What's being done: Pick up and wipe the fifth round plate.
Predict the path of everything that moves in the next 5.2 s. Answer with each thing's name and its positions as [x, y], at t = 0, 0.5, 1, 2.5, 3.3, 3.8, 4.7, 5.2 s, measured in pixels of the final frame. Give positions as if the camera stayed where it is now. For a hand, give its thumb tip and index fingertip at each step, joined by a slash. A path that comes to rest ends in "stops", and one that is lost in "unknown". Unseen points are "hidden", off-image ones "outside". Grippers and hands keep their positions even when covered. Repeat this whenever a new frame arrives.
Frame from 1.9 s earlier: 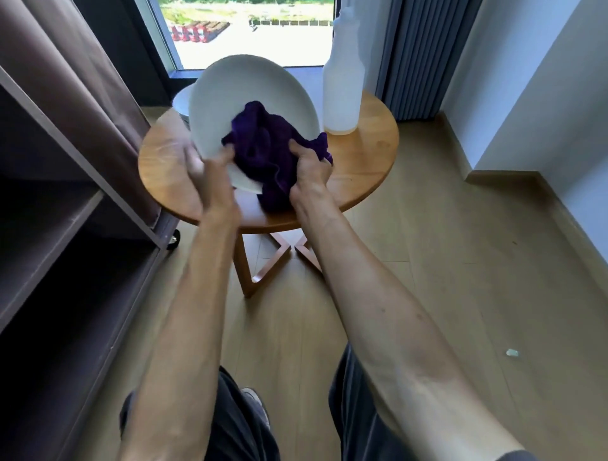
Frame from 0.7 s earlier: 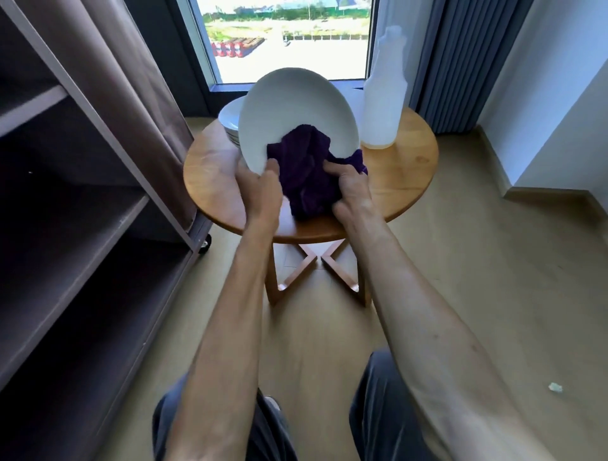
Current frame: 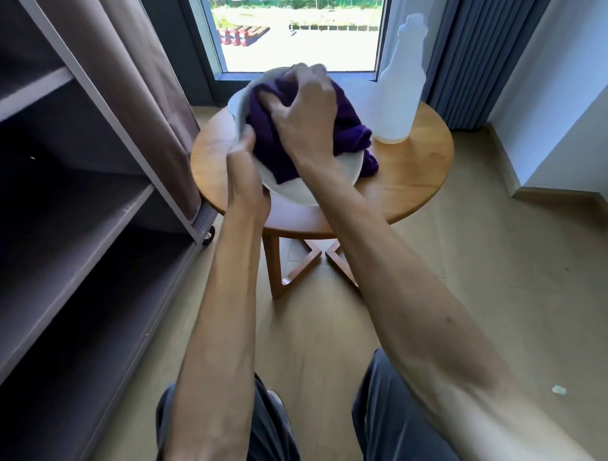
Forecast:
white round plate: [298, 139] [302, 147] [300, 113] [272, 110] [278, 150] [304, 166] [239, 145] [57, 120]
purple cloth: [302, 131] [336, 163] [316, 163] [303, 157] [277, 136] [291, 138] [345, 176] [327, 171]
left hand: [256, 132]/[272, 120] [258, 129]/[267, 114] [288, 164]/[260, 142] [261, 157]/[254, 124] [233, 135]/[256, 123] [270, 128]/[276, 127] [184, 132]/[205, 126] outside
right hand: [266, 95]/[284, 94] [335, 122]/[340, 139] [323, 145]/[331, 147] [318, 114]/[324, 125] [258, 179]/[273, 169] [275, 118]/[278, 127] [350, 142]/[358, 141] [144, 85]/[150, 97]

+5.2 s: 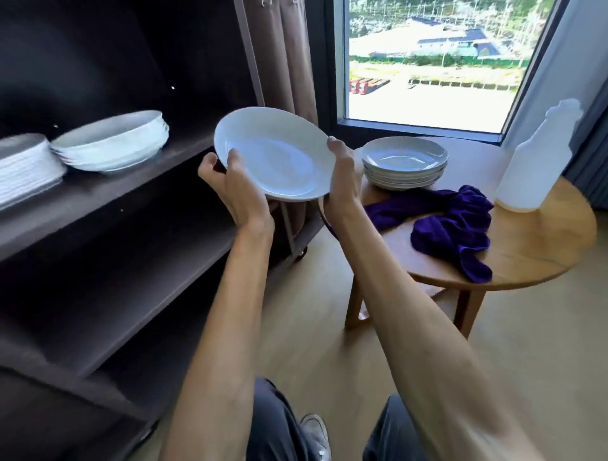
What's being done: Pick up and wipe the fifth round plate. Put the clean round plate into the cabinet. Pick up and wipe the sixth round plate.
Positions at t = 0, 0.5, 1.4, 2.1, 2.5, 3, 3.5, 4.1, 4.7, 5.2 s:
white round plate: [276, 154] [171, 113] [95, 119] [98, 122] [149, 112] stops
white round plate: [405, 155] [405, 155] [405, 155] [405, 155] [405, 155] [405, 155] [405, 155] [394, 154] [359, 163] [362, 199]
left hand: [237, 150]/[223, 152] [180, 149]/[117, 105] [100, 116]/[56, 131] [108, 131]/[61, 130] [113, 126]/[101, 124] [311, 169]/[304, 158] [366, 156]/[363, 167] [373, 156]/[365, 160] [352, 182]/[352, 163] [349, 220]/[349, 202]
right hand: [325, 137]/[320, 143] [230, 93]/[217, 108] [126, 93]/[130, 103] [148, 93]/[148, 105] [209, 116]/[201, 112] [380, 210]/[396, 209] [392, 210]/[405, 208] [394, 210]/[406, 208] [399, 207]/[408, 206] [461, 219]/[478, 216]

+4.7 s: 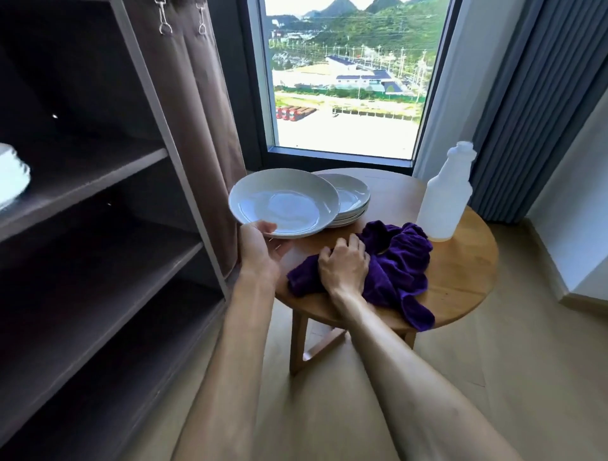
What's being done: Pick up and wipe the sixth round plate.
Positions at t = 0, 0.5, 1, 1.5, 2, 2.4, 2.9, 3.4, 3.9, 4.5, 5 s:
white round plate: [284, 202] [293, 241] [304, 241] [311, 233] [292, 217] [317, 238] [296, 250] [302, 247] [300, 243] [306, 247] [279, 243]
purple cloth: [385, 269] [373, 260] [337, 262] [336, 244] [320, 235] [316, 198] [277, 230] [318, 228] [256, 233] [306, 228] [278, 241]
left hand: [275, 230]/[274, 208] [275, 275]/[272, 254] [274, 259]/[282, 251] [284, 253]/[283, 240] [289, 255]/[257, 223] [276, 257]/[276, 226] [244, 220]/[265, 222] [251, 230]/[267, 223] [232, 228]/[264, 222] [267, 226]/[274, 222] [252, 212]/[262, 215]
right hand: [330, 248]/[339, 245] [390, 257]/[405, 252] [312, 206]/[318, 205] [327, 240]/[341, 237] [309, 224]/[328, 227] [313, 190]/[350, 180] [264, 247]/[274, 256] [317, 225]/[336, 204] [254, 229]/[250, 247] [320, 229]/[324, 231] [272, 254]/[278, 262]

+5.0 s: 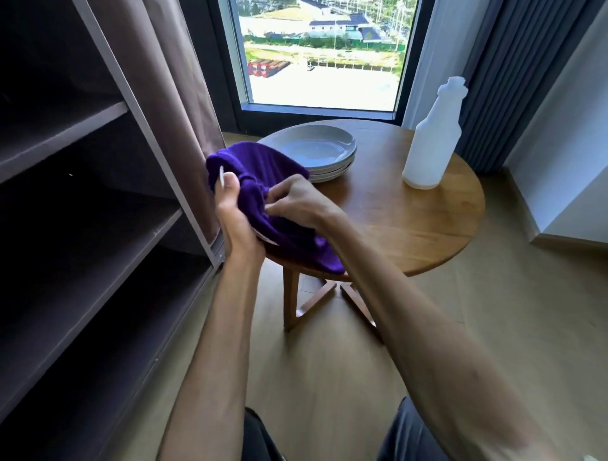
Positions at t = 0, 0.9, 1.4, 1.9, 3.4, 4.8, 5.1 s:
white round plate: [266, 202] [279, 190] [320, 185] [311, 176] [301, 184] [303, 176] [315, 172]
purple cloth: [266, 195] [326, 211] [322, 198] [357, 172] [372, 188] [347, 204] [351, 196]
left hand: [235, 164]/[246, 169] [240, 204]/[245, 188] [319, 204]/[302, 167] [325, 195]/[318, 190] [270, 183]/[249, 162] [282, 182]/[265, 184] [294, 191]/[271, 190]
right hand: [261, 210]/[268, 217] [360, 164]/[339, 161] [362, 181]/[368, 177] [357, 134]/[342, 130] [351, 118]/[360, 155] [360, 167]/[357, 177] [349, 160]/[358, 151]

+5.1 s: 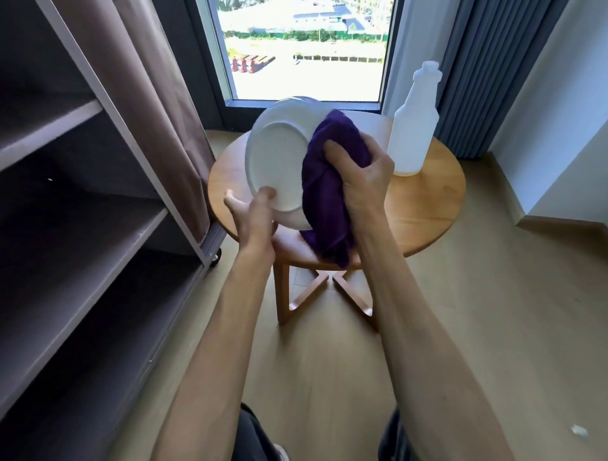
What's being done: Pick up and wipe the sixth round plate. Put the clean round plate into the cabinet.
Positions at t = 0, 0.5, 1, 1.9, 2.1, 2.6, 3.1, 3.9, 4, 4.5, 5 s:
white round plate: [295, 163] [245, 172] [274, 182] [242, 171] [282, 193] [241, 183] [106, 176] outside outside outside outside
purple cloth: [330, 185] [292, 224] [333, 216] [316, 228] [343, 218] [364, 203] stops
left hand: [274, 183]/[253, 184] [220, 162]/[276, 179] [238, 188]/[251, 159] [209, 182]/[220, 154] [259, 195]/[264, 165] [183, 192]/[209, 167] outside outside outside outside outside
right hand: [326, 149]/[336, 140] [258, 217]/[253, 188] [324, 173]/[324, 158] [271, 213]/[279, 209] [310, 195]/[322, 178] [311, 145]/[315, 145] [150, 144]/[147, 148] outside outside outside outside

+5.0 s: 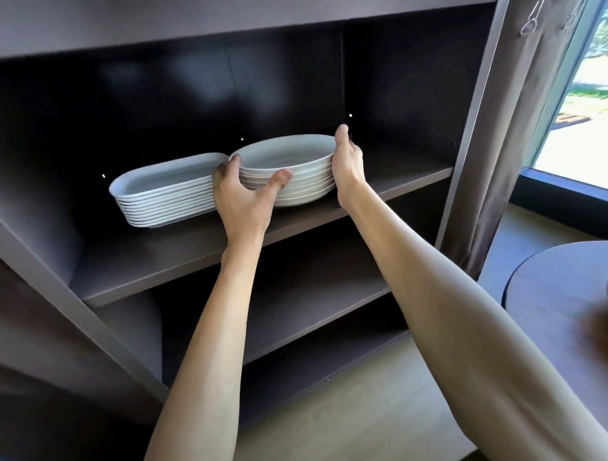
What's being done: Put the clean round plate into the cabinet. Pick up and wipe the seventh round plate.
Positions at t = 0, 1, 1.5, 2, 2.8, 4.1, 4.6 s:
white round plate: outside outside outside outside outside [597, 359] [604, 371]
left hand: [287, 168]/[242, 156] [563, 362]/[552, 379] outside outside outside [570, 385]/[602, 383] [555, 365]/[600, 370]
right hand: [339, 127]/[325, 144] outside outside outside outside outside outside

